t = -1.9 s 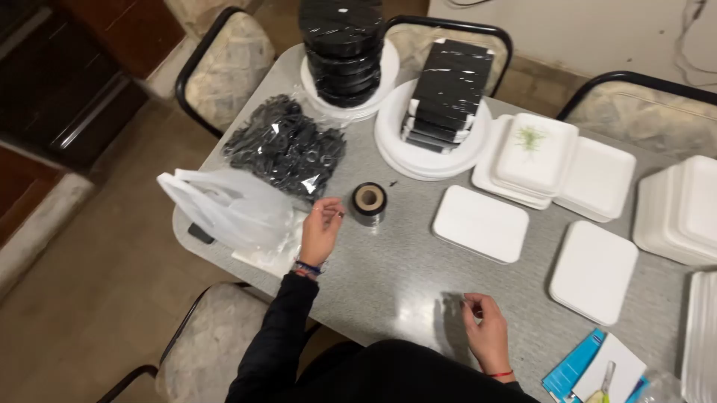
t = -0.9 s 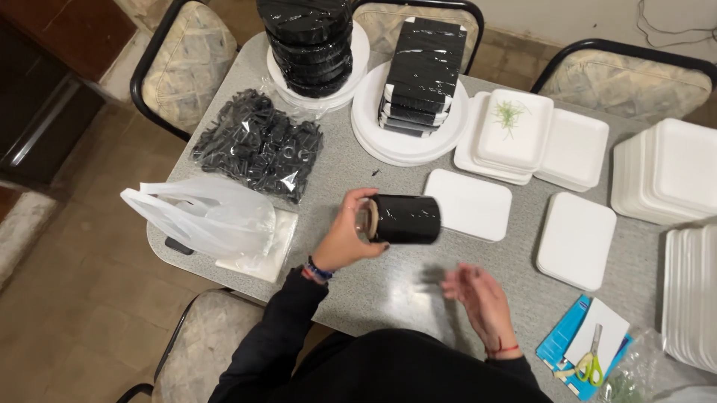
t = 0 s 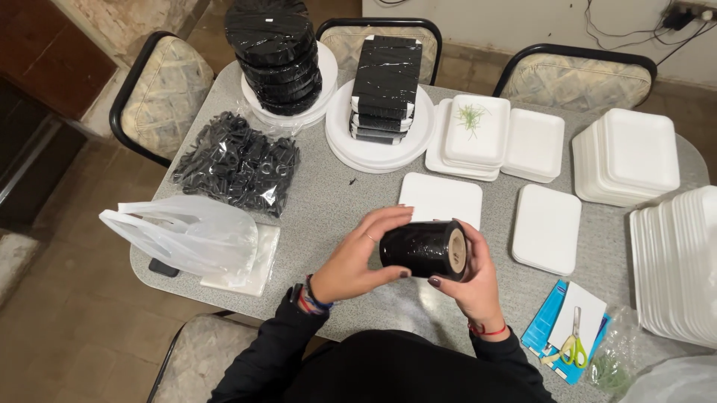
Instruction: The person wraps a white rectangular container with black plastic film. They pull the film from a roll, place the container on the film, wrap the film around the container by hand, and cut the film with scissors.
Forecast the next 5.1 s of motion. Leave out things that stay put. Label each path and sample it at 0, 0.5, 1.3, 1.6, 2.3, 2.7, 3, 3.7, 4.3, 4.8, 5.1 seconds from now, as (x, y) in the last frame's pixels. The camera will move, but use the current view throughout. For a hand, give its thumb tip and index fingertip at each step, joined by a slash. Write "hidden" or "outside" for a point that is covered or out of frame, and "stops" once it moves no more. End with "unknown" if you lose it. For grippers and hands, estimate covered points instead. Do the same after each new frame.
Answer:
roll of black plastic film: (423, 250) (449, 236) (459, 237) (459, 237) (455, 260) (460, 261) (441, 244) (435, 239) (425, 241) (436, 248) (434, 253)
left hand: (406, 281)/(411, 219) (460, 280)/(459, 225) (459, 269)/(455, 230) (459, 268)/(459, 233) (416, 214)/(411, 187) (430, 225)/(479, 255) (438, 255)/(438, 221) (444, 266)/(418, 203) (418, 234)/(426, 226) (449, 261)/(425, 216) (448, 265)/(425, 222)
right hand: (431, 280)/(454, 220) (448, 273)/(491, 202) (447, 278)/(496, 207) (447, 278)/(498, 208) (479, 290)/(478, 207) (514, 269)/(448, 205) (494, 231)/(485, 210) (479, 230)/(477, 223) (482, 225)/(456, 227) (483, 219)/(447, 219) (463, 223)/(449, 230)

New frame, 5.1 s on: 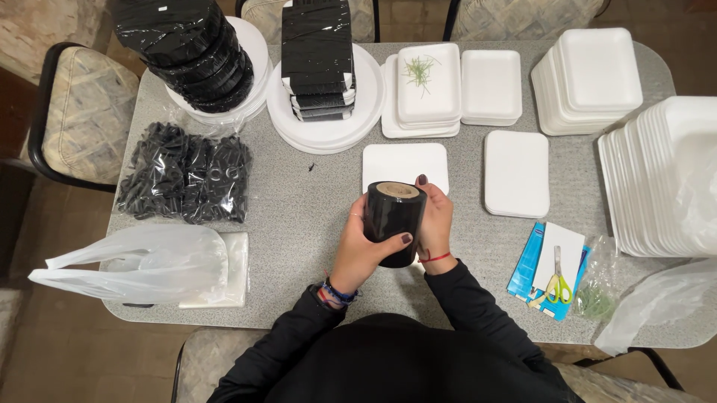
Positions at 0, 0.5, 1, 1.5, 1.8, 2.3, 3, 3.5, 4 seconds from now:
roll of black plastic film: (394, 224) (369, 224) (363, 228) (364, 225) (365, 225) (367, 222) (374, 229) (366, 226) (356, 239)
left hand: (407, 238)/(378, 193) (321, 216)/(374, 209) (327, 219)/(365, 213) (345, 213)/(359, 201) (344, 210)/(361, 203) (349, 203)/(369, 204) (363, 206)/(378, 205) (345, 213)/(365, 212) (312, 221)/(362, 215)
right hand: (421, 182)/(409, 192) (435, 177)/(432, 197) (441, 177)/(441, 196) (429, 188)/(416, 209) (432, 186)/(416, 204) (432, 205)/(407, 224) (426, 201)/(384, 207) (442, 187)/(431, 201) (443, 143)/(460, 167)

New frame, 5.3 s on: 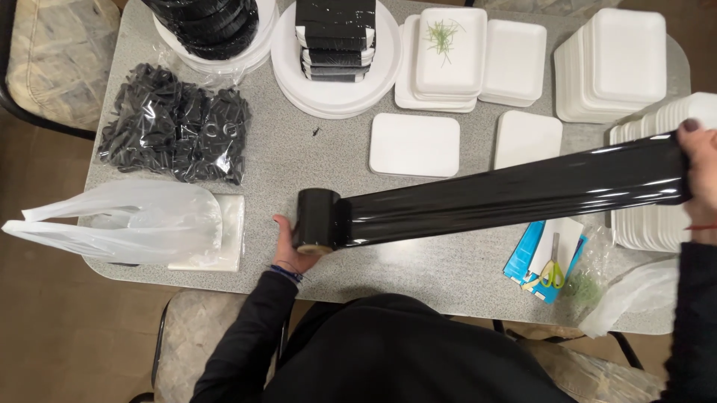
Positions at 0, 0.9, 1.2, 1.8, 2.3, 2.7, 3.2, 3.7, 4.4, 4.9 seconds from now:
roll of black plastic film: (317, 221) (293, 187) (296, 186) (295, 190) (283, 181) (259, 177) (256, 180) (257, 179) (268, 179) (268, 179)
left hand: (269, 217)/(321, 211) (301, 185)/(281, 164) (303, 184)/(287, 165) (297, 189)/(281, 169) (298, 192)/(265, 159) (259, 181)/(261, 159) (289, 185)/(290, 171) (290, 186)/(291, 169) (360, 151)/(352, 142) (382, 147)/(371, 150)
right hand: (702, 140)/(695, 149) (509, 192)/(509, 208) (514, 190)/(514, 207) (513, 189)/(517, 202) (513, 188)/(517, 202) (515, 188)/(518, 202) (510, 189)/(518, 203) (510, 189)/(521, 199) (463, 147)/(466, 153) (448, 150)/(453, 152)

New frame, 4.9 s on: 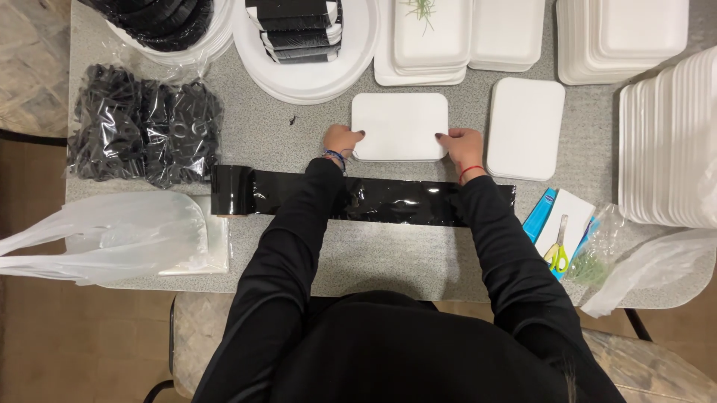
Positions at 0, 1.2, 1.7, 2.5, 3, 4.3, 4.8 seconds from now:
white rectangular foam tray: (399, 127) (366, 220) (369, 200) stops
left hand: (364, 134)/(353, 136) (322, 230)/(313, 223) (327, 208)/(320, 200) (330, 210)/(320, 202) (378, 210)/(384, 182) (381, 221)/(396, 197) (381, 221)/(396, 196)
right hand: (438, 135)/(445, 136) (417, 241)/(417, 226) (416, 219)/(417, 210) (416, 220)/(418, 213) (395, 217)/(392, 195) (511, 202)/(514, 204) (519, 193)/(510, 196)

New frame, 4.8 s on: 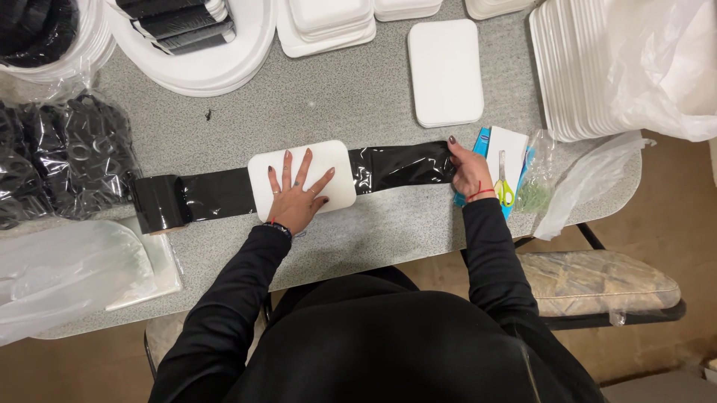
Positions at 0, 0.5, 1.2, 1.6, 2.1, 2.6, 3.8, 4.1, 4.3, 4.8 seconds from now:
left hand: (328, 200)/(335, 173) (328, 200)/(335, 172) (328, 200)/(335, 172) (329, 201)/(327, 183) (325, 191)/(299, 153) (302, 198)/(286, 153) (269, 204)/(253, 198) (298, 205)/(273, 176) (328, 216)/(291, 174) (303, 199)/(282, 166)
right hand: (452, 140)/(445, 145) (455, 131)/(449, 141) (379, 127)/(377, 139) (318, 141)/(314, 152) (316, 145)/(306, 149) (315, 150)/(307, 156) (296, 150)/(280, 164) (299, 146)/(293, 164) (304, 142)/(300, 165) (301, 150)/(300, 165)

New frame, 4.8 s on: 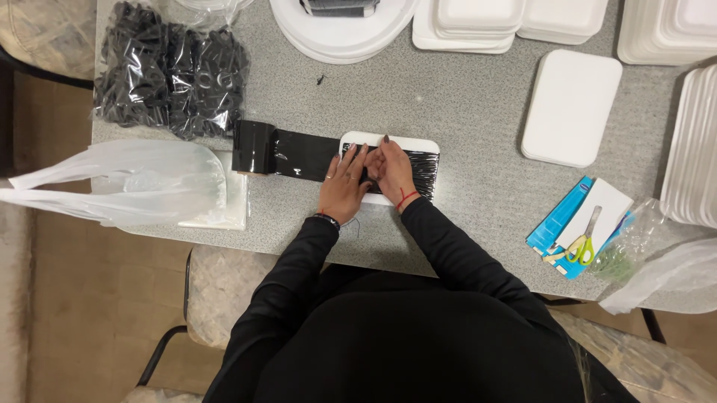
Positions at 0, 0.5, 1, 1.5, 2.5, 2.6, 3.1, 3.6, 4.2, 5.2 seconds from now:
roll of black plastic film: (252, 148) (252, 148) (252, 148) (252, 148) (242, 149) (245, 148) (305, 168) (335, 173) (364, 177) (375, 174)
left hand: (371, 185)/(363, 148) (367, 184)/(362, 151) (369, 185)/(358, 150) (364, 186)/(354, 149) (253, 149)/(240, 147) (249, 145)/(245, 147) (294, 161)/(303, 158) (326, 168)/(330, 167) (375, 178)/(339, 157) (358, 166)/(349, 155)
right hand: (386, 138)/(380, 152) (363, 201)/(374, 161) (392, 210)/(432, 164) (378, 217)/(375, 179) (388, 205)/(373, 183) (388, 205)/(373, 182) (388, 203)/(372, 180) (387, 202)/(371, 179) (390, 198)/(382, 174) (376, 217)/(398, 146)

